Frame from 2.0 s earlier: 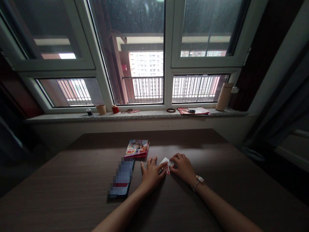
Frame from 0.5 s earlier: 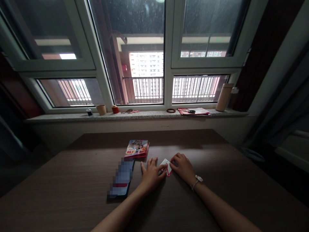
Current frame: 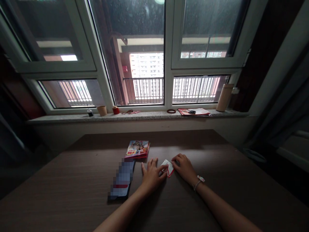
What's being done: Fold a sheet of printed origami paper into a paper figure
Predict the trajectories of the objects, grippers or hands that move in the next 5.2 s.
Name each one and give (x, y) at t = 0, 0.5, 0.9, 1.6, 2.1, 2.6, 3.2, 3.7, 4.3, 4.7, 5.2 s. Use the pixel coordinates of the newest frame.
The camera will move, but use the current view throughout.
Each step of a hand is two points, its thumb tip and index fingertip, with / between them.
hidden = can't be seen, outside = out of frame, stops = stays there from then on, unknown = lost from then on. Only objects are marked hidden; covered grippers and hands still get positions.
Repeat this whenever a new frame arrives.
right hand: (173, 162)/(172, 162) (172, 163)/(171, 163) (172, 164)/(171, 164) (171, 168)/(169, 169) (169, 173)/(169, 173) (170, 178)/(168, 177) (170, 173)/(170, 173) (172, 166)/(171, 166) (172, 165)/(170, 162) (170, 171)/(168, 167) (171, 170)/(165, 167)

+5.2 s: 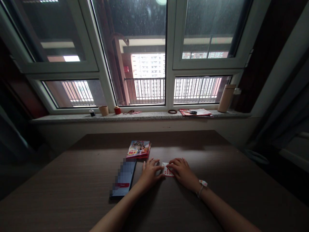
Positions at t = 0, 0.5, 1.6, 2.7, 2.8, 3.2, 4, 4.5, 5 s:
right hand: (172, 170)/(166, 167) (172, 169)/(167, 171) (171, 174)/(169, 174) (169, 171)/(171, 171) (169, 171)/(171, 172) (169, 170)/(171, 171) (169, 169)/(172, 173) (169, 169)/(172, 173) (168, 170)/(167, 170)

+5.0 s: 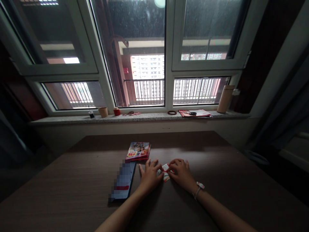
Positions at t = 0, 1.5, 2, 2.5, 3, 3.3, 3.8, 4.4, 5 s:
right hand: (168, 172)/(167, 172) (167, 170)/(168, 172) (167, 169)/(168, 172) (166, 170)/(167, 172) (168, 172)/(167, 171) (172, 173)/(168, 171) (175, 173)/(168, 172) (169, 173)/(170, 171) (170, 173)/(169, 172)

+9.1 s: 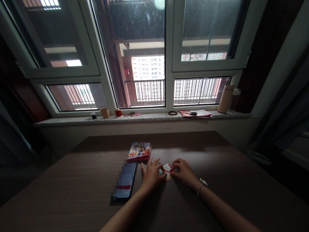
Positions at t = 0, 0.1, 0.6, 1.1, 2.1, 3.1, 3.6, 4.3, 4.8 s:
left hand: (165, 175)/(165, 172) (164, 175)/(164, 173) (163, 175)/(164, 172) (163, 173)/(164, 166) (162, 172)/(163, 166) (160, 170)/(164, 163) (164, 172)/(168, 168) (165, 174)/(169, 165) (166, 174)/(169, 168)
right hand: (171, 173)/(171, 171) (172, 173)/(171, 171) (175, 173)/(170, 171) (173, 171)/(171, 171) (173, 172)/(174, 171) (173, 172)/(172, 172) (173, 174)/(169, 172) (173, 174)/(169, 170) (172, 174)/(168, 165)

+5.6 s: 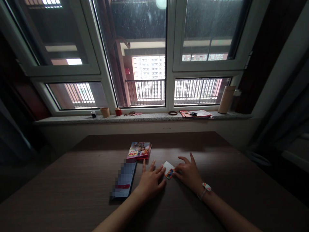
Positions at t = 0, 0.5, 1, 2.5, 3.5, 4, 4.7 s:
right hand: (173, 172)/(174, 173) (173, 172)/(172, 165) (177, 168)/(173, 168) (170, 167)/(171, 167) stops

